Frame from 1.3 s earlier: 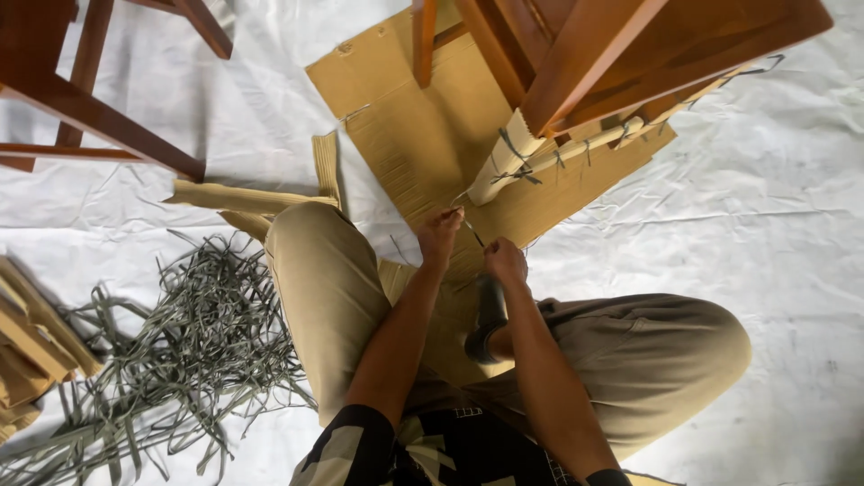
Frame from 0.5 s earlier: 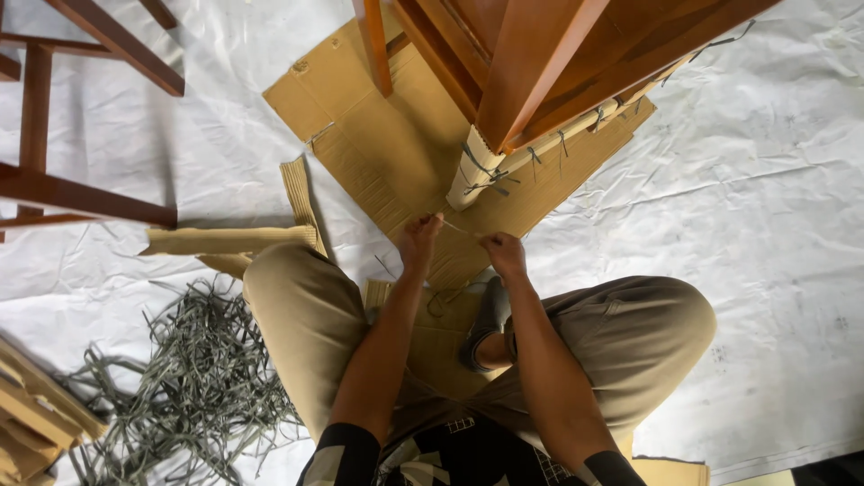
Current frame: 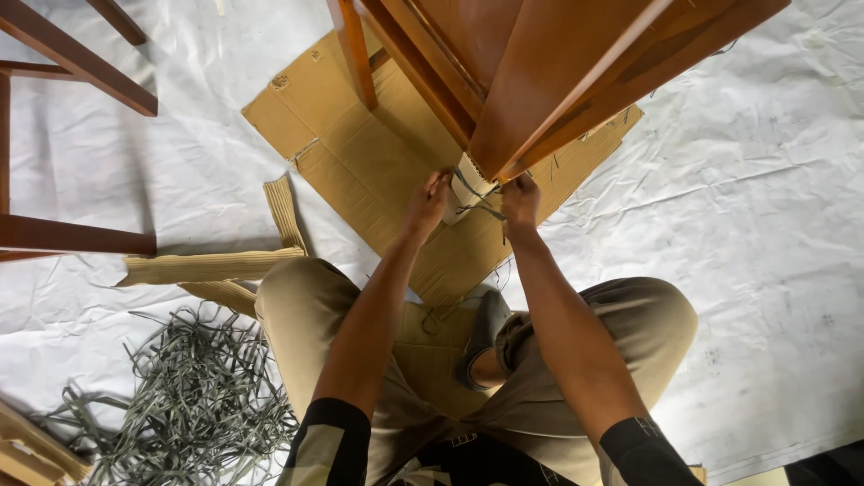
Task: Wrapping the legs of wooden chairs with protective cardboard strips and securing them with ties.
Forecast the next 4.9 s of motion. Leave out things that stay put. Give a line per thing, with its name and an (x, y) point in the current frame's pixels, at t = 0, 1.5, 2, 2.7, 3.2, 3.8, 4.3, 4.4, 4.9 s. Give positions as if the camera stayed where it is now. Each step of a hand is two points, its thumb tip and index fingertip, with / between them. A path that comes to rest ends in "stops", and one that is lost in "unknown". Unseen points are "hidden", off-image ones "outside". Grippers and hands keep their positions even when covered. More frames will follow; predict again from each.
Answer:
gray plastic tie: (475, 193) (461, 211) (449, 237) (457, 234) (453, 228) (451, 226) stops
left hand: (446, 179)/(454, 166) (432, 213)/(432, 210) (451, 241)/(444, 238) (453, 247)/(450, 245) (455, 251)/(458, 245) (449, 233)/(443, 233) (451, 225)/(447, 228) (455, 226)/(450, 228) (449, 231)/(437, 221)
right hand: (511, 171)/(505, 175) (484, 207)/(485, 209) (457, 248)/(456, 245) (472, 248)/(474, 239) (456, 233)/(455, 228) (461, 240)/(453, 234) (457, 230)/(456, 230) (459, 229)/(459, 230) (456, 232)/(452, 231)

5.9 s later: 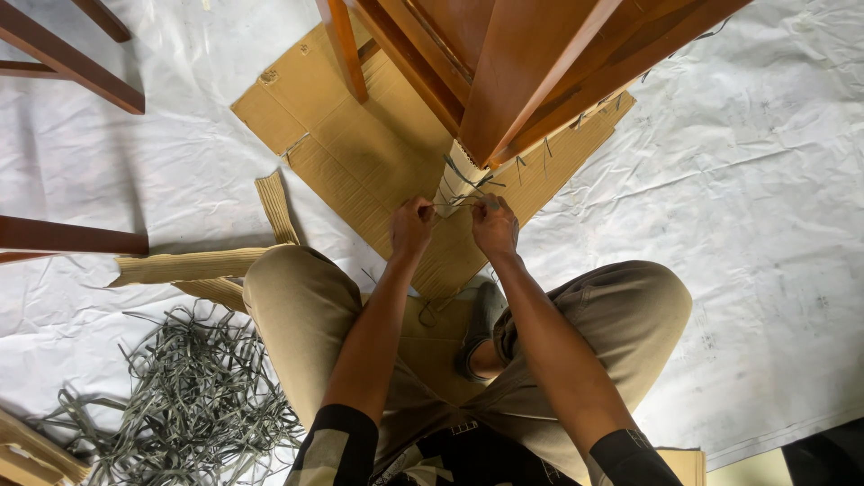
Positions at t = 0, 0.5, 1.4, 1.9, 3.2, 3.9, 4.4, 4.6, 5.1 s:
left hand: (432, 210)/(431, 209) (428, 202)/(430, 202) (455, 227)/(455, 223) (453, 229)/(452, 222) (452, 209)/(453, 213) (453, 210)/(455, 215) (454, 228)/(458, 221) (458, 220)/(455, 213) (454, 217)/(453, 214)
right hand: (476, 208)/(478, 208) (482, 213)/(484, 216) (467, 220)/(468, 216) (458, 215)/(460, 213) (461, 211)/(460, 210) (460, 212)/(459, 209) (463, 217)/(457, 213) (463, 218)/(459, 214) (475, 209)/(474, 204)

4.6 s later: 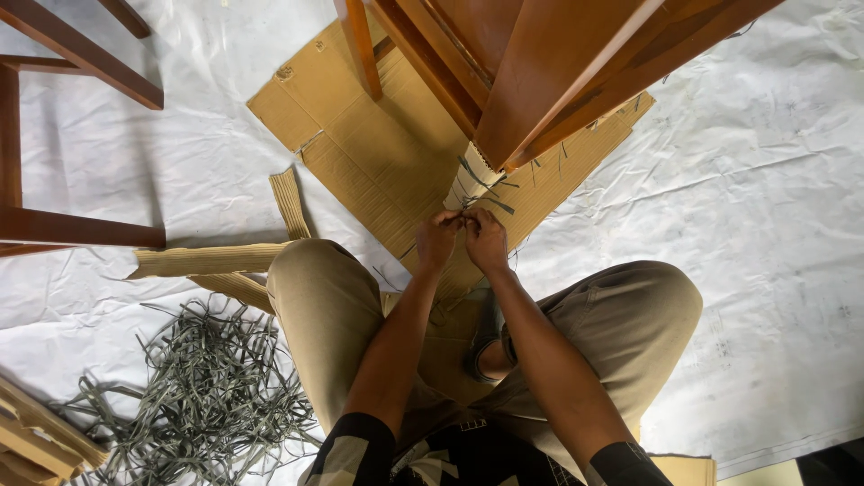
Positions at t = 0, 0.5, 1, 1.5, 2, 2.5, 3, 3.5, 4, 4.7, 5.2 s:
left hand: (464, 222)/(462, 215) (461, 219)/(459, 216) (451, 211)/(449, 209) (453, 219)/(452, 218) (460, 229)/(458, 226) (454, 235)/(450, 229) (445, 245)/(439, 241) (417, 261)/(413, 256) (377, 296)/(372, 289) (276, 357)/(269, 353) (267, 340)/(253, 337)
right hand: (469, 221)/(465, 217) (482, 212)/(481, 206) (487, 206)/(492, 203) (485, 207)/(492, 202) (485, 204)/(486, 202) (517, 196)/(493, 198) (507, 206)/(488, 203) (463, 237)/(460, 231) (394, 283)/(394, 277) (344, 329)/(340, 323) (354, 320)/(354, 314)

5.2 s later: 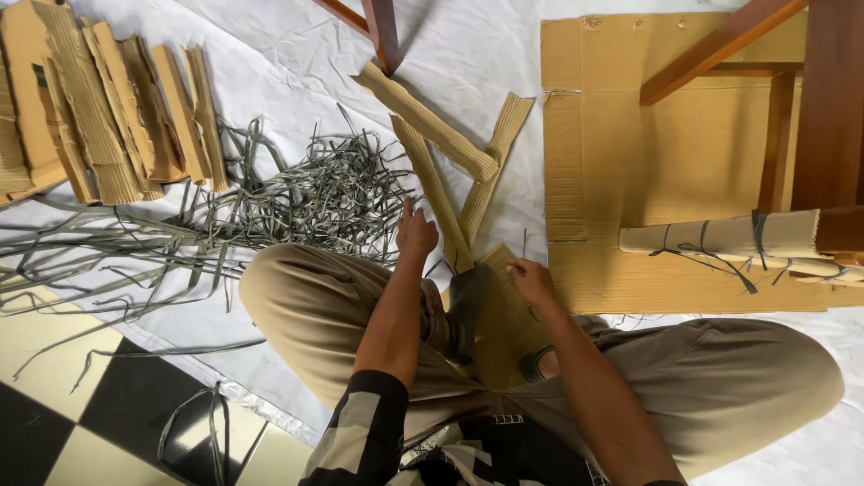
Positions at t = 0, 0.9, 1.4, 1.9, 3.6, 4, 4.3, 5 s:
gray plastic tie: hidden (523, 220) (564, 222) (612, 251) (651, 267) (659, 254) (658, 266) (654, 279)
left hand: (433, 225)/(420, 212) (525, 228)/(532, 224) (557, 207)/(556, 197) (602, 223)/(599, 209) (667, 239)/(669, 238) (645, 252)/(643, 249) (648, 274)/(641, 274) (635, 295)/(632, 290)
right hand: (509, 270)/(508, 265) (523, 245)/(522, 229) (577, 237)/(567, 241) (625, 284)/(623, 290) (643, 287)/(646, 299) (680, 286)/(684, 288) (657, 296)/(656, 295) (632, 306)/(632, 307)

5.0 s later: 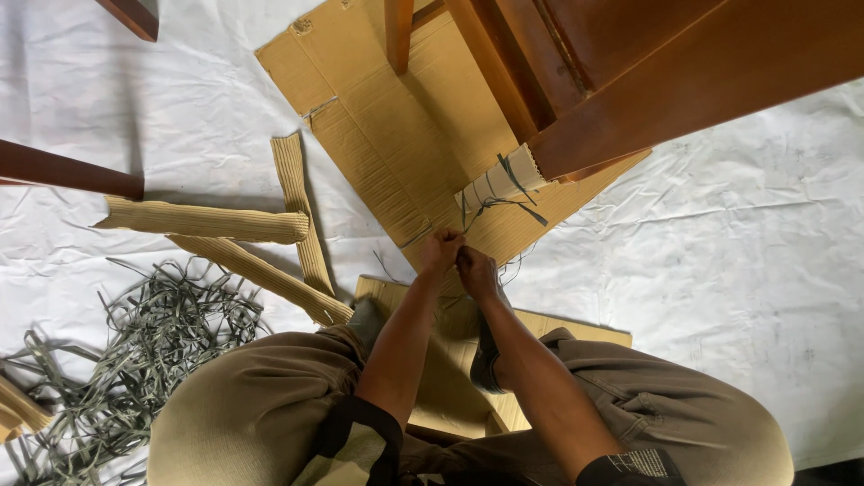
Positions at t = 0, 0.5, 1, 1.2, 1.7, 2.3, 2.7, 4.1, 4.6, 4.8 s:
left hand: (465, 240)/(462, 237) (466, 238)/(464, 234) (461, 240)/(464, 231) (459, 232)/(459, 228) (464, 211)/(459, 215) (465, 207)/(467, 215) (462, 225)/(467, 215) (444, 202)/(444, 203) (446, 216)/(445, 213) (453, 229)/(453, 225)
right hand: (457, 258)/(458, 259) (469, 222)/(472, 218) (470, 220)/(466, 215) (473, 221)/(467, 216) (468, 216)/(467, 221) (469, 218)/(467, 219) (470, 222)/(469, 223) (498, 215)/(500, 222) (494, 226)/(496, 229) (477, 236)/(478, 235)

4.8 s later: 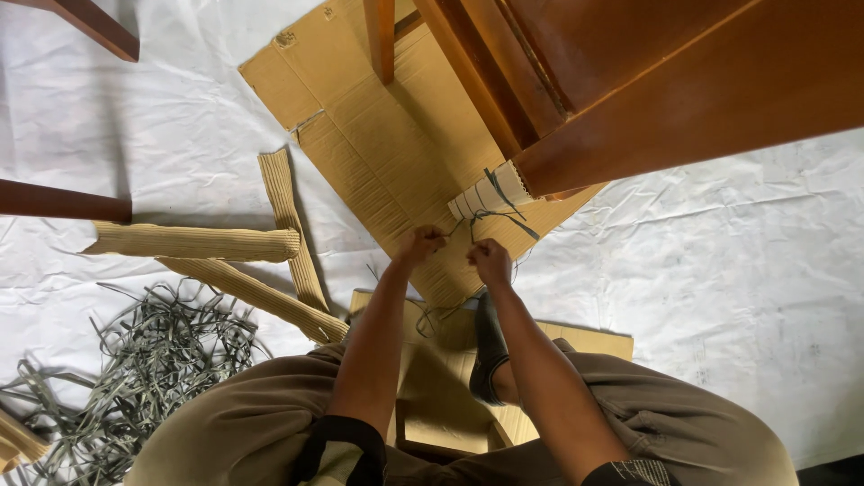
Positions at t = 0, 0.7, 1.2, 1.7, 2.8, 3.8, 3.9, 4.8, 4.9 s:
left hand: (446, 243)/(446, 238) (460, 252)/(459, 247) (454, 257)/(458, 247) (444, 220)/(449, 218) (458, 222)/(461, 226) (454, 231)/(456, 228) stops
right hand: (471, 250)/(472, 247) (470, 240)/(475, 236) (472, 240)/(468, 234) (467, 230)/(468, 232) (466, 226)/(468, 228) (464, 233)/(463, 231) (466, 233)/(467, 229) (469, 226)/(474, 222) (472, 225)/(477, 221)

